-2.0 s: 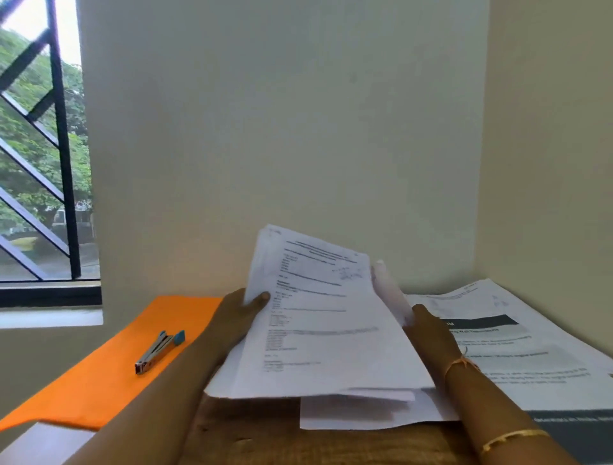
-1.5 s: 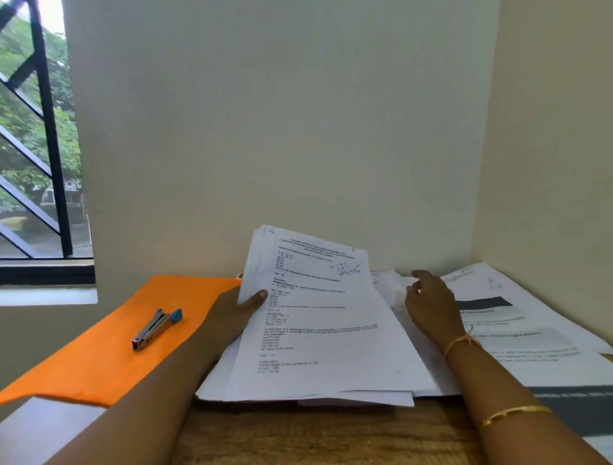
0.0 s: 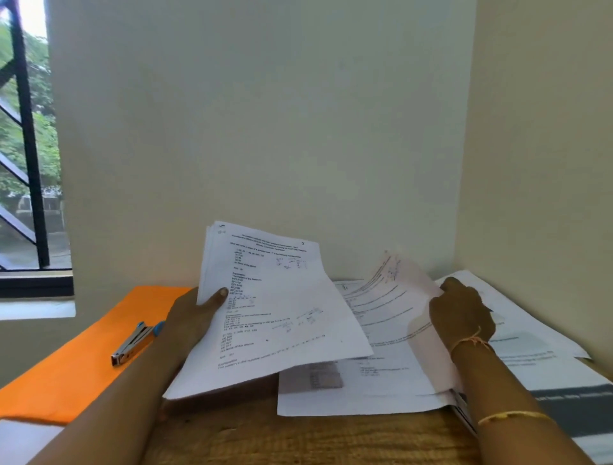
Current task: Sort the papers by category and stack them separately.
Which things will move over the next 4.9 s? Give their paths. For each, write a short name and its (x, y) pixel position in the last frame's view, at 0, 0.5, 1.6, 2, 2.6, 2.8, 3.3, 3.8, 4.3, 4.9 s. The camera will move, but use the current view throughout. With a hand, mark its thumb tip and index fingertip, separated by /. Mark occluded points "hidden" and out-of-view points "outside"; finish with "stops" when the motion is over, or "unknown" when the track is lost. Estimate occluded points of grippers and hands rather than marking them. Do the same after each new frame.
stack of printed question papers: (268, 312) (284, 320) (267, 313) (260, 296) (277, 307) (284, 310) (288, 316) (290, 315) (256, 312) (255, 304)
question sheet with handwritten notes: (395, 331) (350, 409) stops
question sheet with handwritten calculations: (272, 312) (286, 320) (347, 284) (387, 319) (395, 384) stops
question sheet with oval logo: hidden hidden (260, 311) (258, 295) (274, 305) (279, 303) (288, 303) (301, 301) (342, 293) (385, 321)
left hand: (227, 284)/(225, 290) (242, 286)/(241, 294) (222, 275)/(226, 273) (202, 271)/(205, 274) (220, 271)/(224, 273) (228, 271)/(233, 273) (228, 270)/(235, 273) (239, 275)/(241, 276) (230, 273)/(230, 276) (210, 272)/(210, 274)
right hand: (446, 298)/(442, 291) (386, 277)/(397, 284) (417, 289)/(408, 277) (438, 297)/(432, 298) (391, 280)/(398, 286) (352, 277)/(350, 301) (359, 289)/(364, 303) (353, 291)/(348, 293) (407, 295)/(396, 298) (439, 299)/(435, 298)

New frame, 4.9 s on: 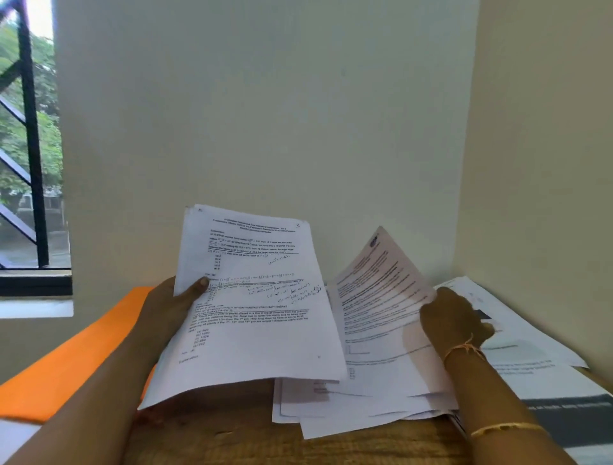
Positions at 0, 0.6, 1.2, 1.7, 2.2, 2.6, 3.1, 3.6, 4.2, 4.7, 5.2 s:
stack of printed question papers: (254, 307) (269, 321) (278, 320) (231, 321) (254, 292) (258, 302) (281, 320) (289, 324) (256, 296) (233, 276) (295, 309)
question sheet with oval logo: (383, 326) (374, 365) (370, 405) (370, 405) (370, 405) hidden hidden hidden hidden hidden hidden
annotated maths question sheet: (256, 307) (272, 321) (283, 319) (316, 320) (386, 331) (355, 373) (343, 426) (343, 426) (343, 426) (343, 426) hidden
question sheet with dark rectangular logo: hidden hidden hidden (229, 321) (256, 292) (261, 302) (282, 320) (296, 324) (392, 321) (357, 353) (361, 399)
left hand: (210, 274)/(210, 276) (229, 280)/(226, 285) (230, 271)/(234, 284) (216, 273)/(222, 282) (194, 271)/(198, 277) (200, 273)/(204, 280) (231, 274)/(235, 280) (231, 274)/(242, 286) (198, 273)/(204, 285) (186, 273)/(189, 289) (234, 285)/(241, 286)
right hand: (437, 304)/(434, 304) (385, 305)/(394, 294) (335, 308)/(350, 315) (379, 304)/(378, 306) (443, 302)/(444, 290) (394, 313)/(394, 310) (352, 281)/(360, 309) (360, 300)/(367, 313) (448, 296)/(447, 293) (407, 301)/(404, 300) (379, 283)/(375, 306)

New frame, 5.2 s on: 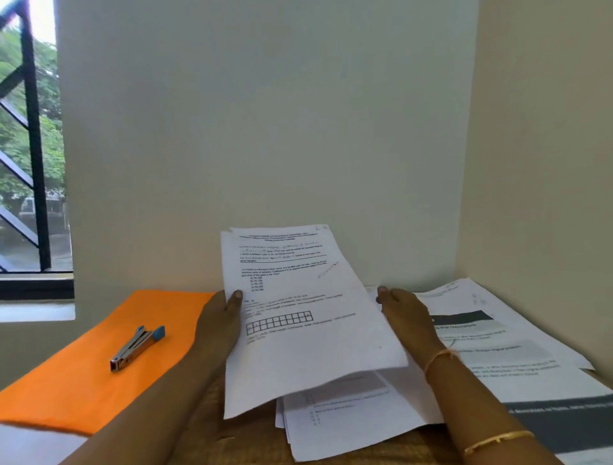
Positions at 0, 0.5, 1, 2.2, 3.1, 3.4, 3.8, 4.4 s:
stack of printed question papers: (297, 312) (341, 385) (328, 389) (311, 279) (303, 349) (291, 395) (266, 411) (241, 377)
stack of dark-banded Living Room sheets: (503, 374) (503, 374) (503, 374) (503, 374) (503, 374) (503, 374) (503, 374) (577, 413)
left hand: (236, 288)/(242, 288) (292, 335)/(285, 314) (289, 351)/(275, 319) (261, 258)/(247, 229) (247, 332)/(248, 320) (222, 393)/(222, 379) (221, 372)/(223, 351) (484, 392)/(440, 338)
right hand: (381, 286)/(377, 308) (384, 316)/(388, 309) (365, 333)/(369, 316) (363, 255)/(365, 244) (359, 324)/(352, 326) (359, 373)/(358, 385) (373, 400)/(384, 392) (540, 365)/(554, 355)

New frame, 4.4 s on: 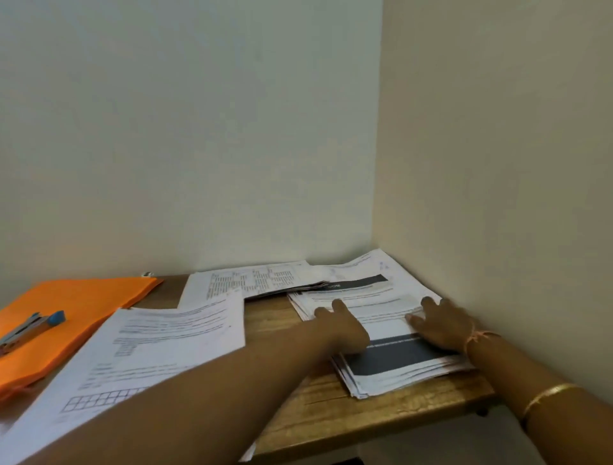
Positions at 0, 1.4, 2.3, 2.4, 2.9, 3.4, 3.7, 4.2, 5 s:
stack of dark-banded Living Room sheets: (383, 331) (390, 240) (371, 354) (368, 355) (370, 359) (370, 361) (366, 354) (367, 351) (366, 338)
stack of worksheets with diagonal handwriting: (374, 268) (374, 268) (374, 268) (374, 268) (375, 280) (375, 286) (376, 282) (400, 207) (360, 227)
left hand: (355, 334)/(329, 296) (337, 236)/(334, 226) (321, 331)/(289, 289) (315, 335)/(299, 300) (338, 321)/(353, 291) (387, 350)/(370, 311) (387, 351)/(371, 310) (387, 340)/(372, 312) (320, 218)/(312, 202)
right hand: (406, 310)/(421, 302) (434, 241)/(436, 234) (410, 316)/(412, 319) (406, 317)/(411, 316) (434, 301)/(441, 301) (426, 277)/(425, 281) (406, 278)/(400, 274) (446, 194)/(432, 194) (408, 217)/(423, 211)

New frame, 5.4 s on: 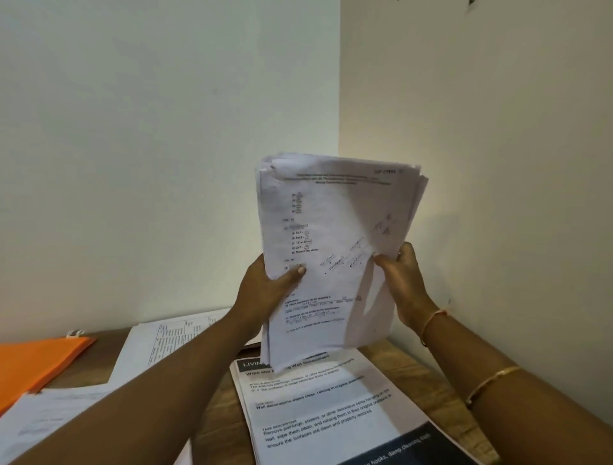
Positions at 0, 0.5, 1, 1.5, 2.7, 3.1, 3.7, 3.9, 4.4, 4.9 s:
stack of dark-banded Living Room sheets: (330, 412) (330, 412) (330, 412) (330, 412) (330, 412) (330, 412) (327, 432) (329, 432) (331, 435) (325, 432)
stack of worksheets with diagonal handwriting: (332, 257) (334, 265) (337, 270) (339, 279) (339, 315) (340, 319) (341, 325) stops
left hand: (304, 265)/(294, 252) (298, 280)/(293, 275) (299, 313)/(298, 304) (299, 322)/(300, 318) (310, 340)/(313, 329) unknown
right hand: (375, 253)/(382, 243) (377, 264)/(384, 261) (376, 292)/(371, 285) (382, 316)/(377, 312) (385, 326)/(399, 313) (380, 354)/(382, 355) (360, 392)/(365, 371) (361, 388)/(363, 369) (368, 389)/(367, 374) (377, 378)/(380, 368)

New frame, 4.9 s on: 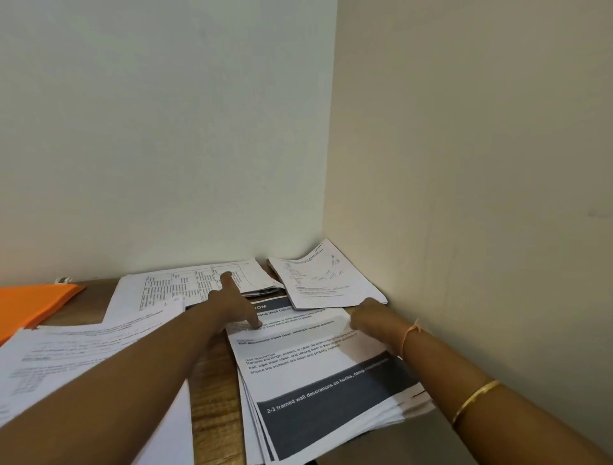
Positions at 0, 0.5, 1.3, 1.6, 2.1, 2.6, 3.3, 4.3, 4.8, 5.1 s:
stack of dark-banded Living Room sheets: (306, 362) (303, 363) (299, 209) (314, 237) (333, 268) (336, 291) (343, 300) stops
stack of sheets printed with tables: (187, 288) (187, 288) (187, 288) (187, 288) (187, 288) (187, 288) (205, 261) (272, 258) (252, 229) (253, 241)
left hand: (262, 326)/(223, 275) (265, 312)/(262, 311) (254, 142)/(253, 149) (286, 249)/(275, 244) (307, 292)/(301, 285) (286, 292)/(278, 283) (223, 264)/(224, 267) (245, 223)/(235, 225) (227, 210)/(216, 208) (218, 259)/(214, 261)
right hand: (355, 323)/(358, 316) (349, 325)/(346, 323) (350, 219)/(350, 209) (348, 268)/(352, 260) (378, 284)/(378, 282) (386, 297)/(394, 283) (284, 270)/(287, 276) (327, 224)/(320, 214) (320, 206)/(325, 199) (310, 267)/(305, 260)

